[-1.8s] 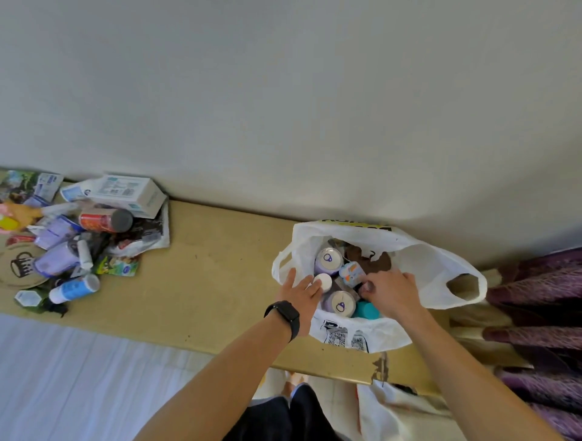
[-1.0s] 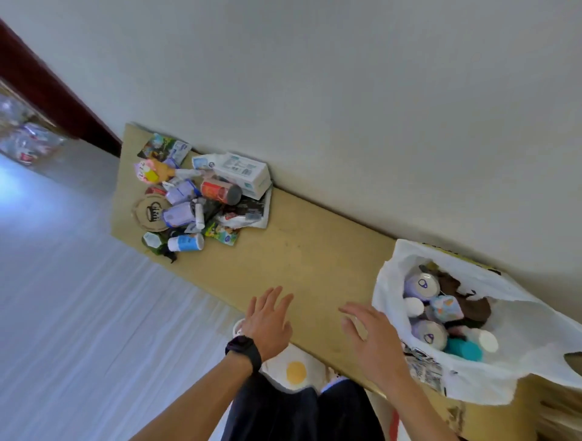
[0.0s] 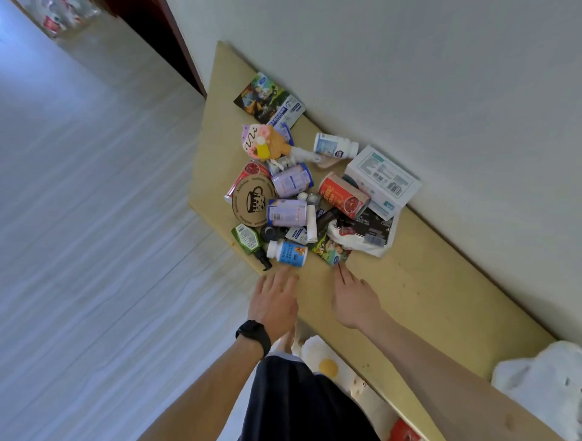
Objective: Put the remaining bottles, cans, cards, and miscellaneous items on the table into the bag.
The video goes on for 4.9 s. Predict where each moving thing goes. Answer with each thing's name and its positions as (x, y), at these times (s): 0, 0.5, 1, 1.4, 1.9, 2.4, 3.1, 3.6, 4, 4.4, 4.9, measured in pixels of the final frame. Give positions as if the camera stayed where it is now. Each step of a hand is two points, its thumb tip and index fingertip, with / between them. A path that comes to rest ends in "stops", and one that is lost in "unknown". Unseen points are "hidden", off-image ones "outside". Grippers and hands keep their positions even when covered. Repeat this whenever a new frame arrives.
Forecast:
white plastic bag: (546, 386) (546, 386) (546, 386) (546, 386) (546, 386) (546, 386) (546, 386) (546, 386) (530, 399) stops
blue-label bottle with white cap: (287, 253) (297, 258) (284, 266) (303, 277) (419, 344) outside outside outside outside outside outside
colorful cartoon card packet: (325, 246) (325, 249) (335, 259) (379, 305) (536, 403) outside outside outside stops
left hand: (292, 303)/(295, 277) (288, 269)/(280, 252) (291, 282)/(273, 261) (307, 293)/(293, 271) (424, 364)/(410, 336) outside outside outside outside outside outside
right hand: (340, 298)/(338, 262) (343, 266)/(348, 275) (350, 288)/(352, 286) (402, 335)/(401, 332) outside outside outside outside outside outside outside/(579, 437)

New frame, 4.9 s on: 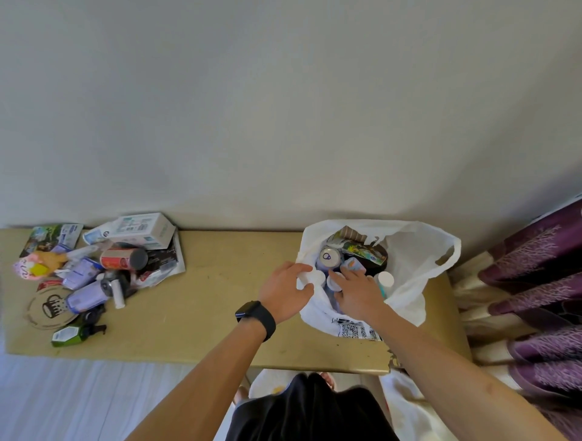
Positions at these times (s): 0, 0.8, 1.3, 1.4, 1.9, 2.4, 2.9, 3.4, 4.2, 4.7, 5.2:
small white tube: (117, 294) (117, 294) (117, 294) (117, 294) (120, 294) (174, 307) (200, 308) (338, 284) (336, 272) (335, 265) (335, 265)
green pump bottle: (73, 335) (73, 335) (73, 335) (73, 335) (73, 335) (95, 336) (138, 342) (237, 309) (246, 298) (319, 302) (363, 305)
left hand: (310, 281)/(311, 266) (226, 355)/(229, 341) (130, 361)/(127, 337) (122, 369)/(121, 340) (73, 357)/(70, 335) (79, 346)/(82, 325) (137, 347)/(131, 338) (243, 308)/(232, 302) (255, 298)/(241, 288) (325, 317)/(315, 291) (352, 296)/(331, 279)
right hand: (337, 292)/(332, 272) (278, 333)/(272, 318) (147, 312)/(147, 300) (125, 308)/(124, 297) (126, 321)/(110, 305) (161, 332)/(167, 315) (196, 317)/(195, 308) (352, 286)/(341, 287) (337, 271)/(327, 267) (336, 276)/(326, 276) (377, 286)/(377, 288)

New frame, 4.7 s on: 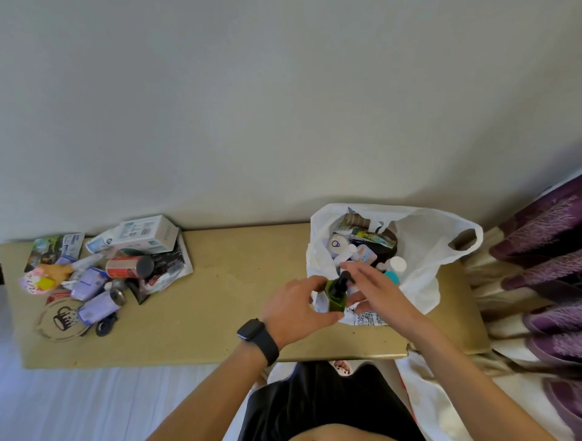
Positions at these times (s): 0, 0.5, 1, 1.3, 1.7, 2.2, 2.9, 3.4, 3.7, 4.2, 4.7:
white plastic bag: (382, 262) (373, 259) (370, 262) (373, 260) stops
green pump bottle: (335, 295) (380, 294) (348, 282) (343, 286) (344, 282) hidden hidden hidden hidden hidden hidden
red porridge can: (129, 267) (129, 267) (129, 267) (129, 267) (129, 267) (129, 267) (120, 268) (120, 282) (155, 307) (167, 315) (189, 306)
lavender pull-tab can: (100, 306) (100, 306) (100, 306) (100, 306) (100, 306) (100, 306) (100, 306) (100, 306) (100, 306) (108, 292) (121, 297)
left hand: (343, 310)/(329, 283) (368, 286)/(344, 270) (321, 281)/(307, 261) (326, 274)/(309, 258) (302, 301)/(291, 285) (192, 353)/(188, 339) (130, 362)/(116, 339) (126, 362)/(119, 337) (110, 343)/(106, 328) (111, 304)/(108, 293) (127, 300)/(110, 289)
right hand: (349, 267)/(339, 267) (392, 274)/(393, 276) (348, 266)/(351, 266) (345, 284)/(339, 276) (367, 283)/(361, 273) (224, 339)/(221, 335) (115, 279)/(118, 258) (93, 297)/(134, 281) (133, 331)/(167, 285) (149, 342)/(186, 288) (178, 334)/(208, 280)

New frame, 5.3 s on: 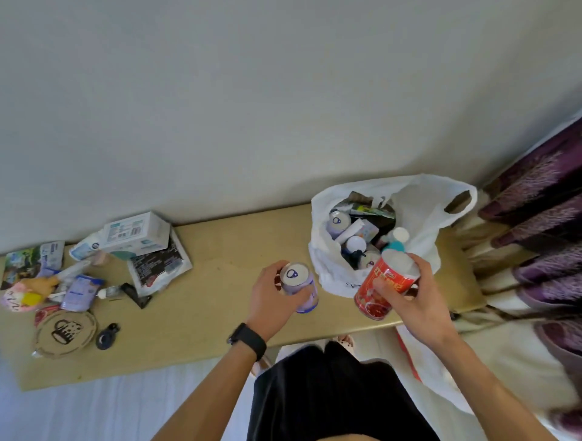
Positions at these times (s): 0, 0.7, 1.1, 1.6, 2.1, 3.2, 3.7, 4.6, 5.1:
white plastic bag: (382, 235) (382, 235) (382, 235) (382, 235) (380, 238) (378, 234) (378, 234) (215, 246) (215, 246)
red porridge can: (386, 285) (369, 216) (334, 217) (359, 229) (359, 229) (359, 229) (359, 229) (359, 229) hidden
lavender pull-tab can: (299, 286) (320, 262) (315, 266) (331, 265) (387, 234) (373, 230) (393, 243) stops
left hand: (311, 288)/(294, 267) (334, 262)/(320, 234) (334, 264)/(315, 236) (351, 264)/(332, 238) (359, 247)/(341, 236) (315, 218)/(331, 205) (317, 238)/(317, 201) (316, 284)/(316, 281) (189, 361)/(184, 346)
right hand: (375, 282)/(401, 255) (346, 220)/(370, 202) (316, 230)/(323, 207) (338, 250)/(335, 240) (405, 216)/(406, 216) (383, 208)/(393, 217) (446, 213)/(451, 202) (367, 278)/(357, 266) (227, 319)/(217, 312)

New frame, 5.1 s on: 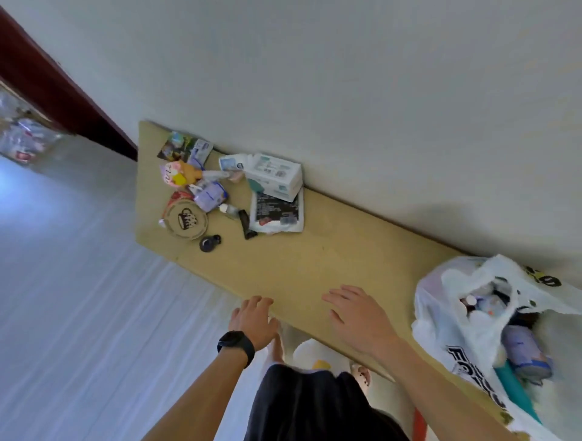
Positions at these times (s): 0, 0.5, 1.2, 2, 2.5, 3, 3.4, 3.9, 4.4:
white plastic bag: (500, 336) (500, 336) (500, 336) (500, 336) (500, 336) (500, 336) (488, 328) (493, 333) (509, 343)
black squeeze tube: (246, 225) (243, 222) (260, 266) (260, 235) (411, 345) outside outside (526, 340) hidden
round black clip gadget: (209, 243) (209, 243) (207, 241) (217, 260) (356, 266) outside hidden hidden hidden
small glass bottle with white round cap: (229, 211) (229, 211) (229, 211) (238, 227) (410, 294) outside outside (549, 345) (554, 351)
left hand: (274, 315)/(272, 297) (216, 281)/(213, 256) (207, 243)/(212, 238) (217, 252)/(217, 253) (361, 259)/(361, 256) outside (550, 330)/(564, 318) (492, 316)/(501, 298) (505, 321)/(522, 286)
right hand: (331, 307)/(321, 292) (231, 222)/(240, 209) (244, 252)/(250, 256) (233, 234)/(242, 234) (403, 298)/(399, 291) outside outside (534, 340)/(535, 332) outside

